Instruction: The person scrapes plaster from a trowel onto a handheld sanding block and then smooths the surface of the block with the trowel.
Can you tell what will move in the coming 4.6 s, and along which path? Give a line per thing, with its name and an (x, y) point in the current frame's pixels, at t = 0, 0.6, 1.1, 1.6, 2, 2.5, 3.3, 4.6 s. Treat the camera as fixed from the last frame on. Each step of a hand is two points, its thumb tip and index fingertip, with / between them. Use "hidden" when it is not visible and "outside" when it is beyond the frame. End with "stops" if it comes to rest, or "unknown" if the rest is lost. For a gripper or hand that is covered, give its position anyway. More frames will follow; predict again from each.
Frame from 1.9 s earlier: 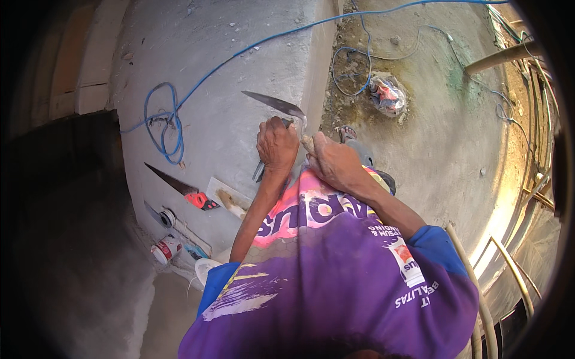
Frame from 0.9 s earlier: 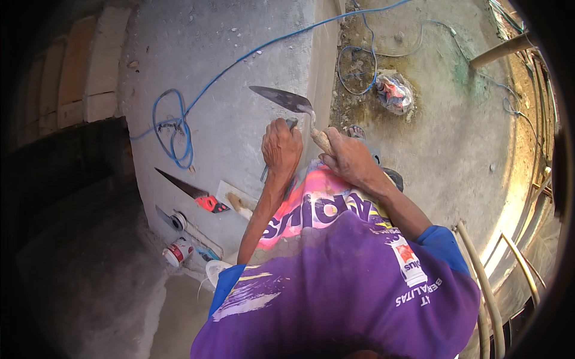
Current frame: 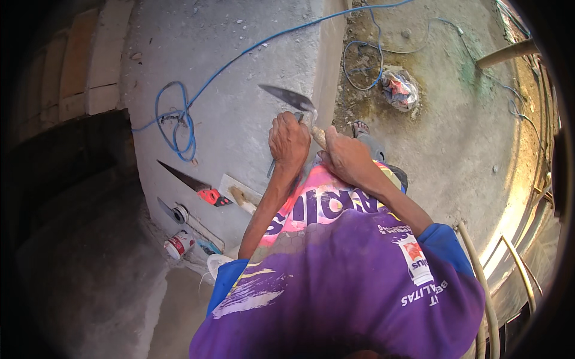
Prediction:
pointed metal trowel with wooden handle: (305, 104) (305, 101) (307, 105) (308, 105) (310, 95) (307, 111) (306, 111) (320, 70)
small dark sanding block with wooden handle: (286, 144) (285, 146) (286, 144) (286, 142) (286, 142) (285, 146) (286, 145) (264, 143)
left hand: (301, 124)/(293, 122) (300, 126)/(293, 122) (300, 124)/(293, 122) (298, 125)/(292, 122) (298, 125)/(291, 122) (300, 127)/(291, 124) (301, 117)/(292, 115) (275, 147)/(269, 135)
right hand: (324, 154)/(333, 139) (327, 149)/(333, 139) (331, 152)/(336, 141) (332, 148)/(335, 141) (333, 147)/(337, 136) (328, 153)/(333, 143) (331, 150)/(334, 136) (326, 130)/(338, 107)

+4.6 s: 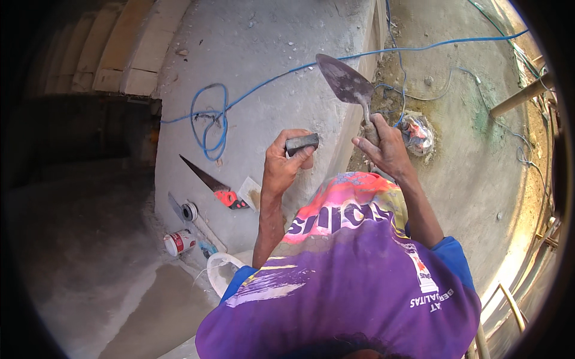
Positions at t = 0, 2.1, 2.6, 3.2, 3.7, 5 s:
pointed metal trowel with wooden handle: (358, 92) (335, 86) (337, 112) (323, 74) (321, 72) (324, 158)
small dark sanding block with wooden handle: (302, 144) (304, 128) (284, 125) (279, 126) (276, 127) (246, 122)
left hand: (311, 149)/(308, 138) (279, 115)/(294, 103) (262, 109)/(273, 100) (257, 109)/(268, 97) (255, 111)/(264, 98) (222, 115)/(239, 108)
right hand: (356, 143)/(368, 126) (335, 138)/(343, 121) (368, 128)/(366, 118) (351, 104)/(353, 93) (351, 102)/(353, 93) (358, 159)/(359, 151)

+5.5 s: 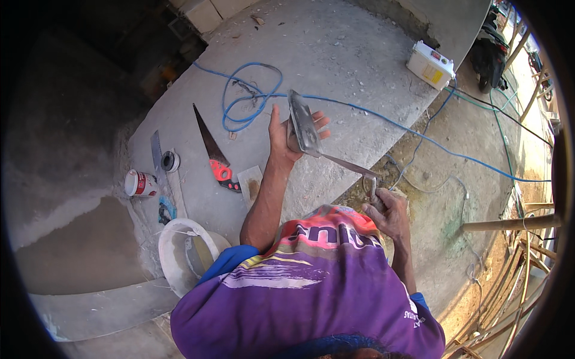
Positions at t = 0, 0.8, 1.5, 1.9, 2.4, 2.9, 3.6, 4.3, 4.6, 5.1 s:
pointed metal trowel with wooden handle: (364, 171) (357, 170) (360, 175) (359, 154) (361, 164) (341, 170) (354, 161) (339, 163) (340, 154) (340, 153)
small dark sanding block with wooden handle: (303, 124) (297, 136) (296, 135) (301, 136) (297, 132) (296, 125) (305, 126) (314, 128) stops
left hand: (280, 108)/(311, 108) (286, 121)/(316, 109) (283, 117)/(309, 113) (293, 122)/(316, 116) (284, 126)/(299, 117) (279, 119)/(289, 114) (279, 124)/(298, 118) (291, 123)/(317, 121) (290, 126)/(312, 120) (291, 124)/(313, 119)
right hand: (365, 207)/(376, 202) (367, 200)/(378, 199) (380, 199)/(390, 196) (362, 186)/(373, 186) (359, 201)/(370, 198) (343, 202)/(350, 198) (355, 191)/(364, 188) (344, 183)/(351, 180) (344, 175)/(351, 172) (342, 176)/(349, 173)

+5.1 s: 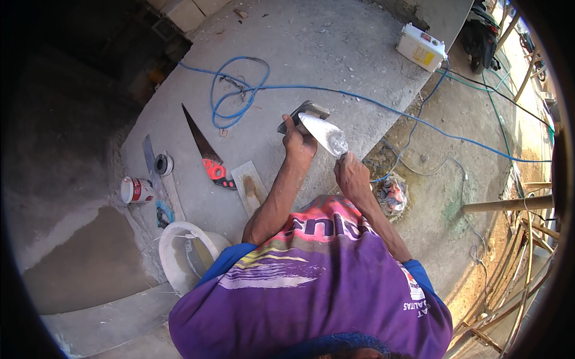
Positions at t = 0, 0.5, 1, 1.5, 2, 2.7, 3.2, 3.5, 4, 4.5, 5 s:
pointed metal trowel with wooden handle: (334, 142) (362, 136) (376, 150) (355, 156) (360, 152) (256, 167) (235, 199) stops
small dark sanding block with wooden handle: (304, 117) (309, 121) (313, 134) (307, 139) (320, 134) (283, 138) stops
hand saw with red handle: (208, 153) (208, 153) (208, 153) (208, 153) (208, 153) (208, 153) (204, 152) (205, 153) (199, 163) (199, 171) (223, 152)
white rectangular float with wooden handle: (251, 188) (251, 188) (251, 188) (251, 188) (251, 188) (251, 188) (251, 188) (251, 188) (251, 188) (261, 178) (291, 131)
left hand: (282, 115)/(304, 109) (297, 120)/(298, 121) (309, 138)/(305, 132) (304, 126)/(296, 119) (325, 146)/(310, 138) (275, 146)/(256, 142) (228, 162)/(214, 170) (234, 165)/(218, 172) (231, 170)/(214, 173) (229, 186)/(212, 188) (247, 182)/(235, 177)
right hand: (338, 165)/(345, 162) (346, 165)/(352, 169) (356, 177)/(365, 172) (356, 185)/(363, 180) (361, 173)/(370, 170) (335, 144)/(342, 126) (333, 157)/(341, 134) (334, 165)/(341, 144) (289, 196)/(293, 177) (269, 182)/(271, 158) (293, 133)/(299, 114)

